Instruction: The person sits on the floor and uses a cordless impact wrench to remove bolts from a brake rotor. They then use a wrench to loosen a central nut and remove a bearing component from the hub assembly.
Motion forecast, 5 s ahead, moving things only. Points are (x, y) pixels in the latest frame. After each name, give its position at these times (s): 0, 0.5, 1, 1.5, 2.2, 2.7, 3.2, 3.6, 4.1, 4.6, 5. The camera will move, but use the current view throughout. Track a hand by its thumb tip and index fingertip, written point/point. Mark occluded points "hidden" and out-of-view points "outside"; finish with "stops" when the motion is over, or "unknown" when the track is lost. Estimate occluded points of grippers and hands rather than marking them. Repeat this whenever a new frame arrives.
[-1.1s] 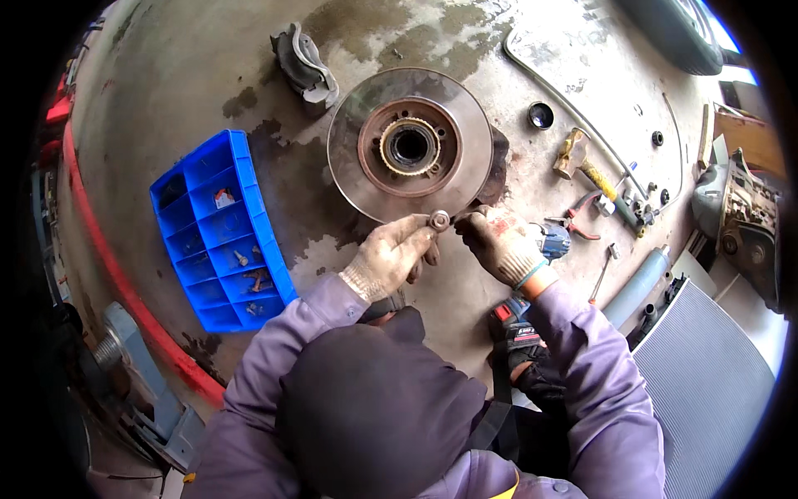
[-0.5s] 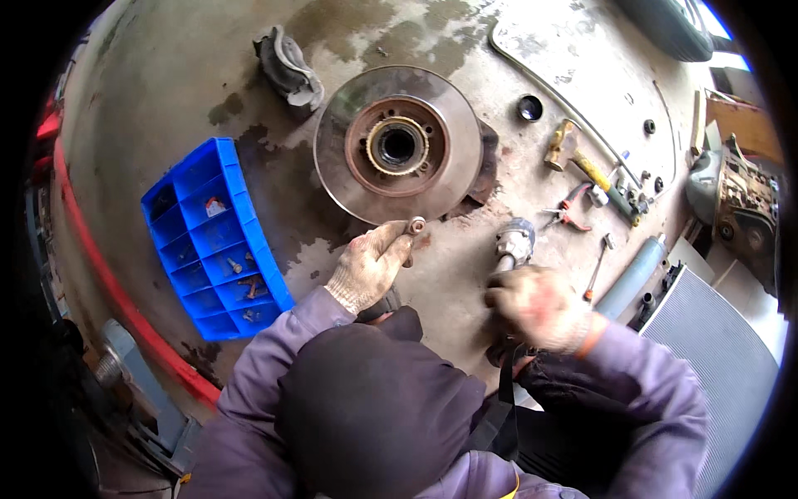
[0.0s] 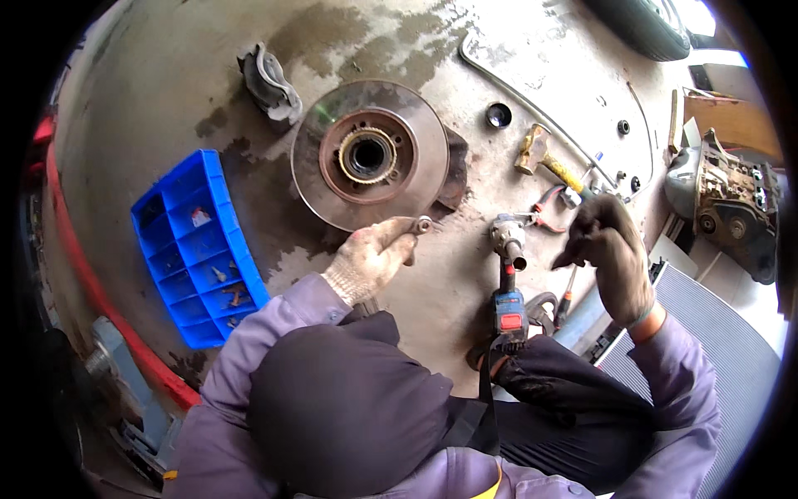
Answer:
silver combination wrench: (415, 237) (388, 219) (377, 260) (386, 242) (335, 250) (311, 268) (282, 291) (519, 252) (535, 226) (514, 253) (532, 259)
short metal bolt: (424, 225) (401, 200) (391, 237) (397, 225) hidden hidden hidden hidden hidden hidden hidden
left hand: (411, 241)/(422, 226) (374, 231)/(393, 196) (383, 269)/(387, 236) (392, 252)/(394, 226) (340, 254)/(338, 233) (289, 343)/(279, 327) (268, 252)/(263, 230) (527, 231)/(531, 206) (501, 201)/(486, 184) (499, 195)/(484, 174) (495, 214)/(491, 200)
right hand: (586, 237)/(580, 221) (405, 210)/(387, 199) (391, 241)/(385, 228) (395, 223)/(394, 211) (409, 181)/(418, 182) (250, 289)/(252, 275) (325, 311)/(300, 290) (516, 282)/(508, 261) (538, 251)/(539, 245) (528, 275)/(530, 268) (556, 255)/(558, 235)

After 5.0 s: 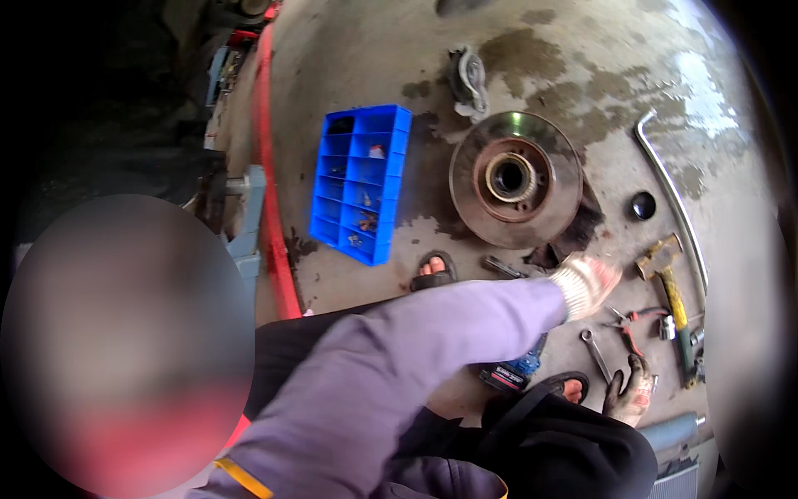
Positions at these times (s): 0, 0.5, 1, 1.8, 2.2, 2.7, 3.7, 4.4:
brake rotor with hub: (515, 178) (515, 178) (515, 178) (517, 190) (533, 204) (507, 178) (502, 173) (511, 169)
yellow-handled sledgehammer: (672, 297) (672, 297) (672, 297) (672, 297) hidden hidden (669, 288) (627, 230)
left hand: (593, 296)/(598, 282) (356, 230)/(354, 227) (465, 205)/(472, 170) (467, 186)/(477, 200) (490, 206)/(507, 219) (494, 142)/(477, 92) (499, 125)/(507, 87) (502, 119)/(490, 93)
right hand: (622, 375)/(637, 357) (586, 320)/(584, 308) (567, 268)/(565, 262) (569, 185)/(579, 193) (556, 145)/(581, 170) (553, 109)/(549, 117) (669, 303)/(684, 290) (616, 201)/(618, 200)

